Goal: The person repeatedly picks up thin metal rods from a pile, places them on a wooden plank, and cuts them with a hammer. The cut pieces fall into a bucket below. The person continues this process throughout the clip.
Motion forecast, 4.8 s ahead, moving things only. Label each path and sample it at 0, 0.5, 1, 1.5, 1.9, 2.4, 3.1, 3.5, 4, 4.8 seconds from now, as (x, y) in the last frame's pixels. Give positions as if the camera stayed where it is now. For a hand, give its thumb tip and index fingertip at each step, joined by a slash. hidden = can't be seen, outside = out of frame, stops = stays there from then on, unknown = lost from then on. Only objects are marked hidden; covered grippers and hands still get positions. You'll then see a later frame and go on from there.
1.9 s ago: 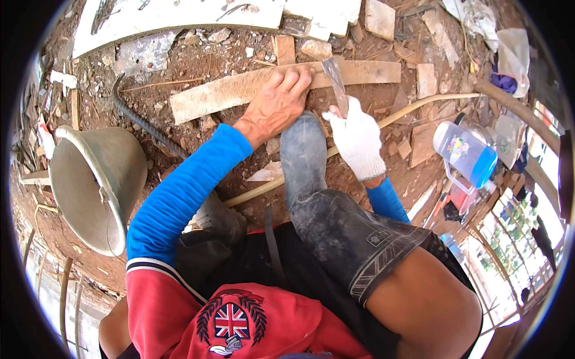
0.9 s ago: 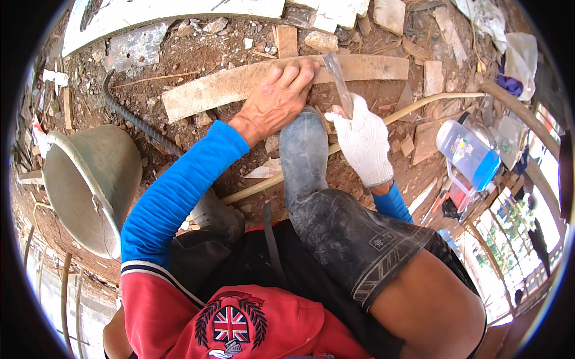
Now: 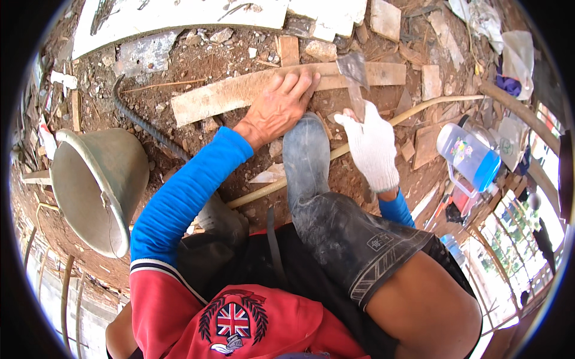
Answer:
hatchet-style hammer with wooden handle: (356, 93) (349, 95) (377, 77) (354, 75) (344, 67) (344, 68) (345, 69) (344, 71) (340, 69) (345, 71)
left hand: (296, 99)/(315, 70) (301, 96)/(315, 73) (225, 25)/(222, 23) outside outside outside outside outside outside outside
right hand: (343, 114)/(354, 105) (336, 120)/(350, 110) (353, 95)/(361, 83) (342, 100)/(345, 96) (332, 93)/(338, 86) (332, 94)/(339, 85) (331, 94)/(340, 78) stops

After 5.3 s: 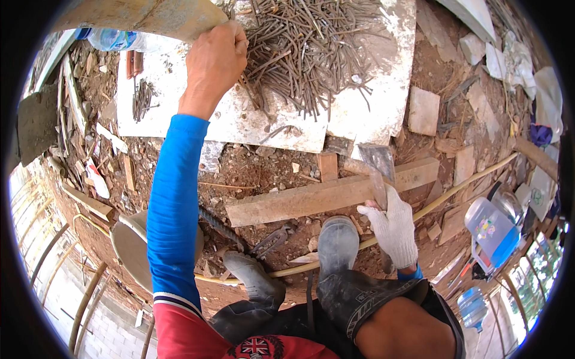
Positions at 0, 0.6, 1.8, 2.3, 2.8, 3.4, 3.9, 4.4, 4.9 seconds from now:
hatchet-style hammer with wooden handle: (377, 181) (377, 181) (377, 185) (375, 186) (388, 193) (381, 190) (379, 190) (380, 192) (394, 198)
left hand: (241, 43)/(237, 40) (249, 31)/(245, 31) (243, 32)/(244, 36) (235, 31)/(243, 38) (322, 122)/(319, 121) (245, 59)/(244, 58) (259, 62)/(248, 62) (237, 80)/(232, 79) (328, 167)/(336, 155)
right hand: (363, 206)/(375, 189) (362, 205)/(376, 187) (361, 209)/(377, 190) (359, 210)/(374, 190) (371, 216)/(383, 199) (364, 213)/(378, 197) (363, 214)/(377, 196) (364, 215)/(378, 198) (366, 219)/(382, 205)

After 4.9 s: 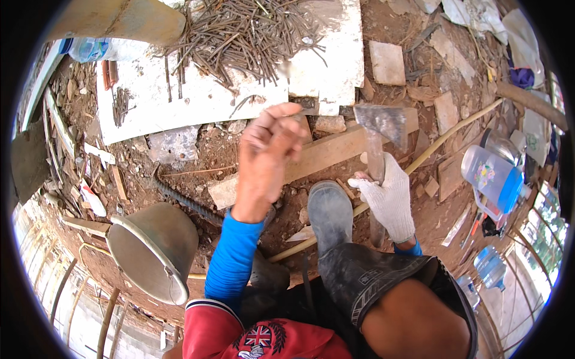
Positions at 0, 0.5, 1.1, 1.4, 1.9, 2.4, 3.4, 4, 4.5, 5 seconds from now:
hatchet-style hammer with wooden handle: (376, 151) (374, 144) (372, 135) (364, 124) (345, 112) (366, 115) (370, 137) (390, 164) (379, 163) (371, 164)
thin rusty metal rod: hidden (337, 170) (325, 157) hidden hidden hidden hidden hidden hidden hidden
thin rusty metal rod: hidden hidden hidden hidden hidden hidden (242, 77) (302, 116) (340, 144) (341, 139)
left hand: (294, 123)/(300, 111) (336, 166)/(341, 163) (329, 159)/(329, 152) (333, 161)/(331, 151) (318, 131)/(317, 126) (226, 63)/(225, 57) (235, 74)/(230, 73) (332, 150)/(335, 143) (326, 162)/(334, 140) (325, 160)/(336, 135)
right hand: (351, 178)/(366, 161) (344, 173)/(361, 150) (346, 161)/(358, 141) (354, 146)/(366, 126) (338, 134)/(350, 114) (345, 134)/(361, 115) (351, 156)/(365, 141) (368, 181)/(383, 168) (363, 189)/(375, 178) (357, 188)/(370, 169)

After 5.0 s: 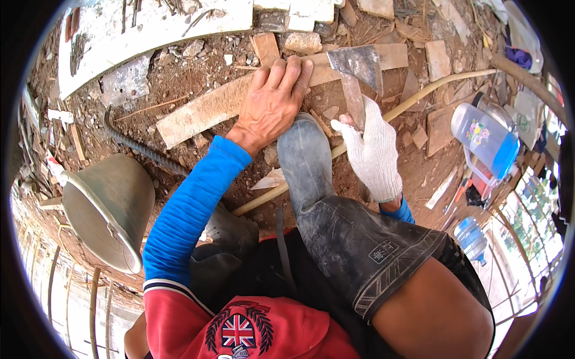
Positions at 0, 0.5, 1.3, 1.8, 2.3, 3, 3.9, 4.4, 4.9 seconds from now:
hatchet-style hammer with wooden handle: (353, 93) (345, 94) (345, 94) (359, 86) (354, 91) (342, 84) (363, 94) (361, 93) (368, 82)
thin rusty metal rod: (317, 66) (318, 67) (320, 67) (323, 65) (323, 63) (318, 60) (323, 64) (323, 63) (333, 66)
left hand: (297, 90)/(310, 60) (298, 91)/(309, 59) (297, 89)/(307, 58) (299, 89)/(308, 59) (299, 87)/(309, 57) (302, 85)/(308, 56) (300, 89)/(307, 57) (303, 87)/(310, 55) (319, 82)/(320, 68)
right hand: (336, 120)/(351, 100) (337, 114)/(350, 98) (332, 114)/(348, 100) (342, 113)/(358, 103) (335, 114)/(351, 101) (330, 112)/(346, 97) (341, 118)/(359, 95) (337, 115)/(358, 93) (347, 109)/(364, 91)

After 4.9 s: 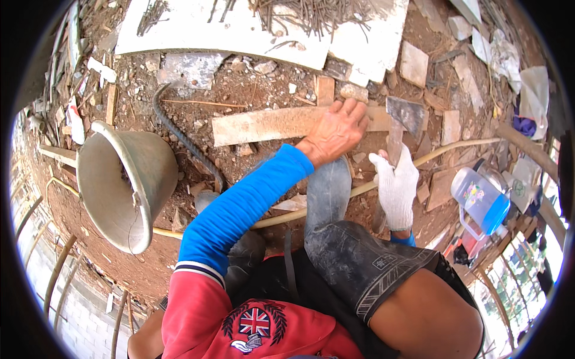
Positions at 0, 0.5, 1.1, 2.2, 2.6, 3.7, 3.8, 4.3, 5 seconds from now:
hatchet-style hammer with wooden handle: (395, 138) (392, 130) (400, 133) (391, 151) (382, 143) (377, 143) (383, 145) (374, 141) (380, 139)
thin rusty metal rod: hidden hidden (281, 24) (361, 116) stops
left hand: (356, 129)/(360, 118) (180, 16)/(178, 19) (270, 20)/(270, 14) (347, 125)/(356, 109) (335, 135)/(355, 116) (336, 133)/(356, 111) stops
right hand: (375, 157)/(390, 145) (373, 151)/(384, 139) (380, 153)/(389, 140) (371, 169)/(382, 160) (365, 164)/(379, 150) (366, 160)/(381, 148) (369, 162)/(384, 148) (365, 161)/(381, 147) (369, 158)/(384, 147)

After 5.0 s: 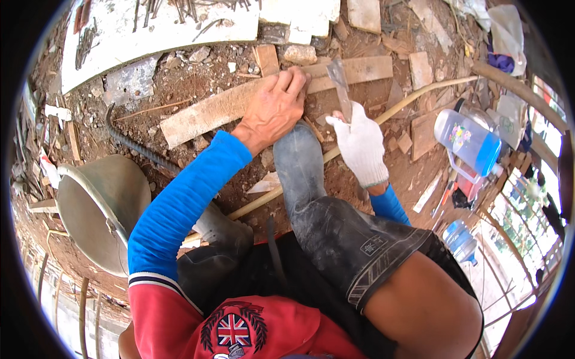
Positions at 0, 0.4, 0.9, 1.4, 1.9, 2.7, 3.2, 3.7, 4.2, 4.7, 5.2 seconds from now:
hatchet-style hammer with wooden handle: (342, 95) (338, 99) (352, 100) (355, 109) (356, 103) (339, 101) (349, 99) (344, 97) (338, 96) (341, 97) (355, 98)

